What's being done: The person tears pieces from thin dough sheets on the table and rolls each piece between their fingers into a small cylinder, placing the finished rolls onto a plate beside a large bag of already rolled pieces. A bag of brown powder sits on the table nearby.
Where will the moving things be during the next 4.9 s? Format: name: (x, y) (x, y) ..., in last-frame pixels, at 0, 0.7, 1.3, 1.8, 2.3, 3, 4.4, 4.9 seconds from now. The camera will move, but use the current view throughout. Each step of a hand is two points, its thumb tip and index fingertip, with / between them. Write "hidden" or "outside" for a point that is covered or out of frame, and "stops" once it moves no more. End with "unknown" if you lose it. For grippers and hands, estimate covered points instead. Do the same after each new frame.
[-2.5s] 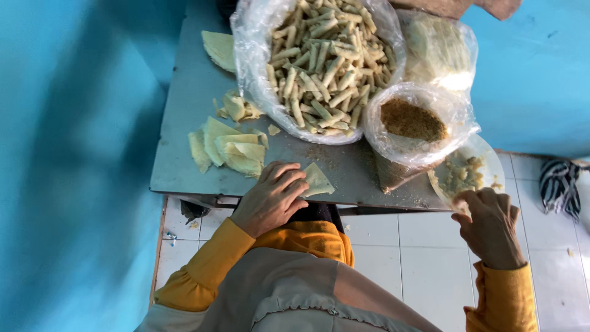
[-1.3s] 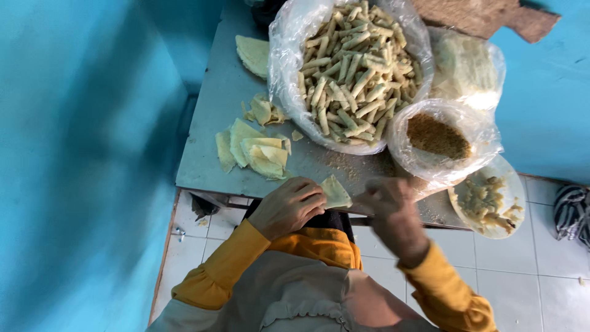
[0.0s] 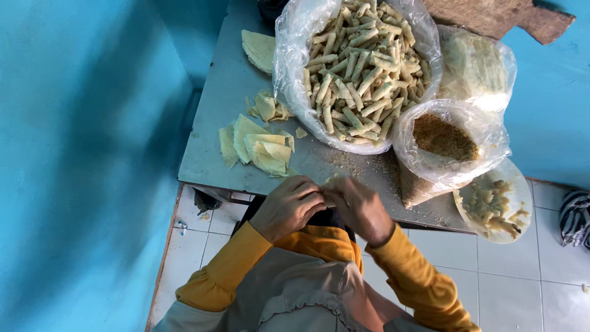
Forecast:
thin dough sheet piece: (328, 196) (333, 189) (332, 185) (332, 184) (335, 180) hidden hidden hidden
thin dough sheet piece: (274, 154) (274, 154) (274, 154) (274, 154) (274, 154) (274, 154) (278, 150) (315, 174)
left hand: (322, 208)/(321, 201) (321, 207)/(325, 200) (324, 204)/(327, 197) (327, 200)/(328, 193) (325, 191)/(327, 185) (326, 201)/(323, 189) (267, 150)/(268, 132) (305, 157)/(303, 164)
right hand: (330, 197)/(331, 189) (351, 209)/(346, 194) (340, 208)/(340, 187) (339, 205)/(342, 180) (344, 193)/(342, 171) (346, 200)/(345, 175) (292, 154)/(289, 147) (327, 166)/(325, 137)

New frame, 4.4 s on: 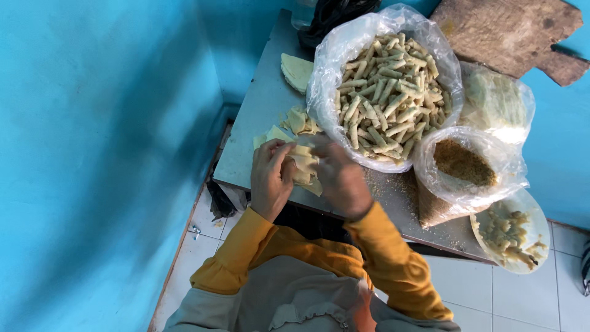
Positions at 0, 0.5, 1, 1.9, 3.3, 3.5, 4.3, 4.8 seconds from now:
thin dough sheet piece: (302, 161) (334, 188) (348, 200) stops
left hand: (290, 162)/(293, 145) (324, 172)/(321, 179) (349, 186)/(353, 178) (333, 227)/(335, 210) (340, 225)/(341, 214) (339, 226)/(340, 216) (334, 221)/(335, 212) (332, 210)/(326, 201)
right hand: (313, 168)/(312, 160) (345, 182)/(345, 155) (350, 208)/(360, 178) (462, 254)/(474, 230) (360, 223)/(351, 188) (363, 217)/(350, 184) (442, 167)/(436, 154) (450, 166)/(461, 153)

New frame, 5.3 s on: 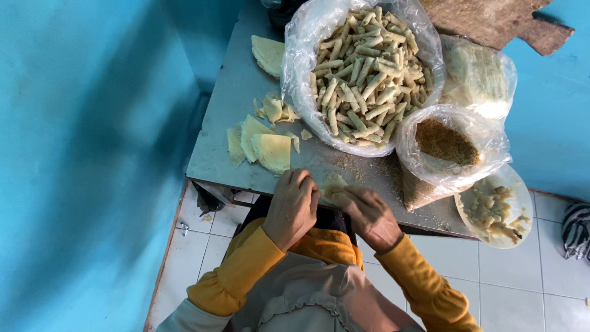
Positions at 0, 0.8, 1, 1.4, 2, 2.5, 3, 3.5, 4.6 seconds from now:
thin dough sheet piece: (333, 187) (341, 189) (338, 187) (335, 187) (332, 182) (334, 183) hidden hidden (334, 167)
left hand: (316, 194)/(313, 189) (321, 207)/(336, 189) (321, 210)/(337, 191) (325, 198)/(330, 194) (325, 201)/(328, 187) (325, 184)/(326, 177) (322, 182)/(328, 173) (320, 185)/(324, 176) (270, 151)/(266, 128)
right hand: (352, 201)/(341, 194) (361, 197)/(354, 170) (358, 197)/(352, 172) (344, 209)/(346, 183) (342, 197)/(344, 174) (341, 185)/(341, 161) (341, 180)/(345, 154) (346, 183)/(345, 156) (341, 166)/(340, 151)

